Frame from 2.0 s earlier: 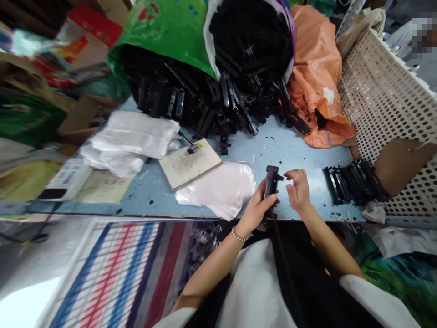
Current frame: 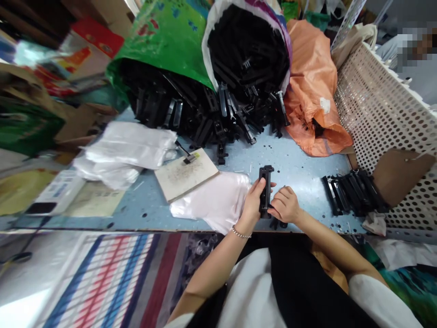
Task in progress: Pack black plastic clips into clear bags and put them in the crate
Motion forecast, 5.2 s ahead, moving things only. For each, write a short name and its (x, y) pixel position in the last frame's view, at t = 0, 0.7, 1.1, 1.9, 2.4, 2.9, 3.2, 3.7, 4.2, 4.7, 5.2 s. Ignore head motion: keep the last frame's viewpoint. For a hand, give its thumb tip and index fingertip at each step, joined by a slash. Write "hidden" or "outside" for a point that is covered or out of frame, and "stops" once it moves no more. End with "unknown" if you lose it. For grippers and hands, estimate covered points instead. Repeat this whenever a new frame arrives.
black plastic clip pair: (265, 190) (291, 194) stops
black plastic clip pair: hidden (250, 128) (254, 179) (252, 189) (270, 208) (281, 208) stops
black plastic clip pair: hidden hidden hidden hidden (261, 121) (262, 179) (268, 192) (258, 189) (274, 207) (262, 196) (262, 196)
black plastic clip pair: hidden hidden hidden hidden hidden (238, 148) (238, 148) (238, 148) (240, 150) (257, 179) (258, 192)
left hand: (264, 178)/(269, 181) (261, 183)/(255, 172) (260, 178)/(258, 168) (252, 181)/(254, 183) (263, 201)/(261, 187) (262, 175)/(268, 164) (271, 188)/(270, 190) (260, 178)/(255, 177) (268, 199)/(263, 187) (258, 175)/(260, 172) (263, 189)/(256, 178)
right hand: (266, 213)/(272, 208) (257, 141)/(255, 146) (270, 175)/(268, 163) (253, 209)/(265, 203) (261, 133)/(265, 132) (281, 187)/(282, 204) (273, 182)/(276, 174) (260, 206)/(266, 204) (240, 144)/(246, 142) (269, 177)/(270, 183) (264, 180)/(270, 179)

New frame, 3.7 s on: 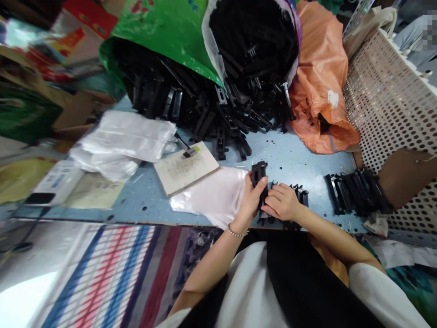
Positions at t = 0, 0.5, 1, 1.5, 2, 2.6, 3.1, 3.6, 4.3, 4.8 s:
black plastic clip pair: (260, 187) (276, 204) (264, 193) (264, 193) (264, 193) (264, 193) (264, 193) (264, 193) (264, 193) (258, 190)
black plastic clip pair: (240, 144) (242, 144) (260, 177) (261, 190) (257, 196) (257, 196) (244, 185) (233, 181) (203, 225) hidden
clear plastic bag: hidden hidden hidden hidden hidden (218, 198) (217, 201) (212, 201) (200, 232) (193, 253)
left hand: (263, 176)/(257, 173) (270, 197)/(265, 183) (261, 173)/(263, 169) (266, 188)/(259, 174) (262, 192)/(259, 183) (245, 197)/(245, 185) (223, 192)/(218, 196) (199, 196)/(209, 185) (203, 267)/(215, 247) (219, 258)/(211, 264)
right hand: (262, 205)/(269, 202) (242, 138)/(249, 136) (272, 174)/(272, 180) (267, 178)/(273, 176) (293, 212)/(296, 208) (261, 222)/(262, 204) (251, 201)/(245, 202) (241, 197)/(232, 198) (233, 249)/(229, 228) (259, 194)/(262, 190)

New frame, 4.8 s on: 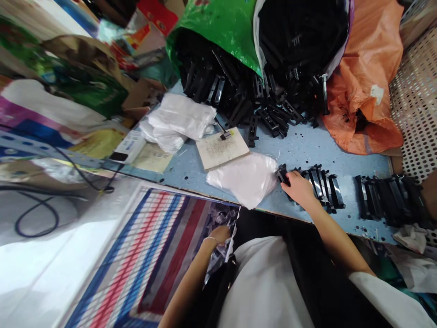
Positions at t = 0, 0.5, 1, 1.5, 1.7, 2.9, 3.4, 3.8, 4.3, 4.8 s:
black plastic clip pair: (320, 185) (320, 185) (320, 185) (320, 185) (320, 185) (320, 185) (320, 185) (320, 185) (320, 185) (298, 182)
black plastic clip pair: (307, 179) (307, 179) (307, 179) (307, 179) (307, 179) (294, 189) (287, 185) (263, 188) (258, 195) hidden
black plastic clip pair: (285, 178) (283, 194) (274, 190) (267, 192) (271, 186) hidden hidden hidden hidden hidden
clear plastic bag: (246, 179) (248, 178) (248, 183) (250, 185) (257, 183) (224, 222) hidden hidden hidden hidden
clear plastic bag: hidden hidden hidden hidden hidden (246, 178) (249, 178) (251, 184) (254, 193) hidden
left hand: (239, 234)/(232, 237) (250, 186)/(247, 189) (249, 183)/(242, 183) (246, 191)/(256, 178) (258, 207)/(269, 195) (248, 222)/(240, 228) (250, 175)/(247, 177) (242, 180)/(252, 172) (255, 227)/(264, 209) unknown
right hand: (284, 183)/(287, 179) (286, 203)/(289, 192) (280, 201)/(274, 199) (274, 200)/(269, 200) (279, 198)/(276, 201) (300, 202)/(302, 187) (294, 198)/(287, 196) (275, 188)/(261, 195) (278, 216)/(273, 197) (305, 191)/(302, 181)

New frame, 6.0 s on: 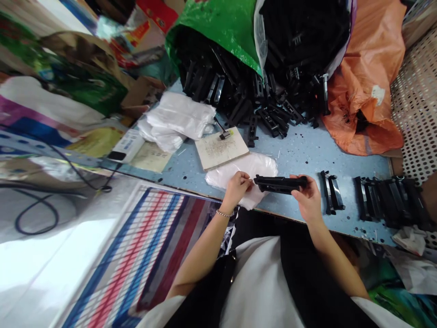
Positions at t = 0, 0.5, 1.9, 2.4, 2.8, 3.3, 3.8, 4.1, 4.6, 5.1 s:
black plastic clip pair: (333, 192) (333, 192) (325, 192) (287, 184) (274, 179) (265, 185) (267, 182) (270, 180) (258, 175) (212, 242)
clear plastic bag: (251, 184) (253, 185) (225, 240) hidden hidden hidden hidden hidden hidden hidden
clear plastic bag: hidden hidden (246, 179) (250, 179) (249, 181) (248, 183) (249, 183) (249, 182) (258, 177) (219, 235)
left hand: (253, 181)/(247, 179) (246, 185)/(252, 173) (244, 222)/(238, 227) (251, 171)/(248, 174) (251, 173)/(244, 169) (248, 174)/(242, 170) (241, 174)/(242, 172) (235, 176)/(242, 165) (254, 197)/(266, 180) (221, 245)/(232, 227)
right hand: (291, 190)/(301, 178) (287, 189)/(288, 190) (323, 203)/(327, 197) (292, 198)/(288, 193) (284, 190)/(274, 190) (276, 190)/(263, 195) (276, 187)/(260, 192) (277, 185)/(263, 189) (264, 184)/(260, 185) (266, 184)/(260, 181)

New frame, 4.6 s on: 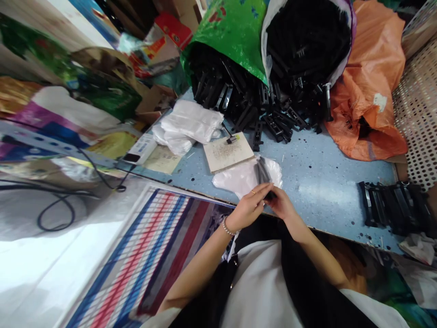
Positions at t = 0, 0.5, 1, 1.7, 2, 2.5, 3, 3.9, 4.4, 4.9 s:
black plastic clip pair: (264, 178) (220, 240) hidden hidden hidden hidden hidden hidden hidden hidden
clear plastic bag: (263, 179) (225, 235) (223, 228) hidden hidden hidden hidden hidden hidden hidden
black plastic clip pair: (257, 137) (257, 137) (263, 138) (313, 195) (309, 182) (341, 189) stops
black plastic clip pair: hidden hidden hidden hidden hidden (289, 128) (308, 168) (311, 196) (325, 197) (325, 197)
black plastic clip pair: hidden hidden hidden hidden hidden hidden hidden (310, 111) (302, 161) (296, 167)
left hand: (259, 199)/(271, 182) (227, 245)/(237, 228) (245, 231)/(237, 237) (308, 182)/(304, 182) (304, 174)/(296, 172) (307, 181)/(305, 172) (309, 178)/(295, 157) (304, 194)/(305, 182) (302, 162)/(301, 157) (289, 158)/(288, 154)
right hand: (269, 187)/(265, 188) (271, 187)/(265, 184) (263, 140)/(266, 142) (310, 175)/(314, 176) (297, 193)/(303, 193) (293, 135)/(294, 140) (312, 157)/(310, 164) (302, 125)/(304, 120) (322, 160)/(312, 165) (296, 191)/(301, 192)

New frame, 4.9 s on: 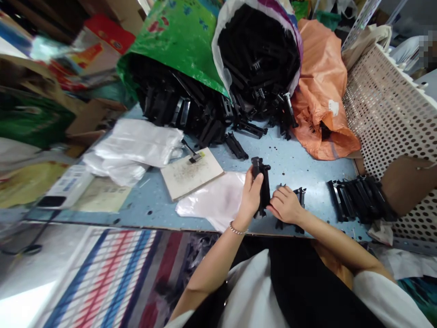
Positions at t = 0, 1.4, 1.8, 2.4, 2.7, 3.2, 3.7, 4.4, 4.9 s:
black plastic clip pair: (261, 185) (278, 215) stops
black plastic clip pair: (251, 129) (274, 189) (262, 183) (265, 210) stops
black plastic clip pair: (236, 146) (236, 146) (236, 146) (240, 147) (256, 190) (252, 192) (250, 199) (261, 229) (250, 190)
left hand: (256, 173)/(256, 167) (272, 184)/(274, 178) (255, 177)/(260, 175) (253, 189)/(248, 178) (261, 184)/(263, 184) (256, 188)/(253, 183) (259, 196)/(254, 191) (242, 209)/(248, 216) (226, 198)/(225, 205)
right hand: (268, 207)/(274, 206) (267, 178)/(281, 172) (265, 205)/(276, 205) (244, 152)/(243, 154) (273, 184)/(270, 179) (262, 178)/(267, 188) (284, 208)/(286, 203) (272, 236)/(272, 221) (258, 202)/(251, 206)

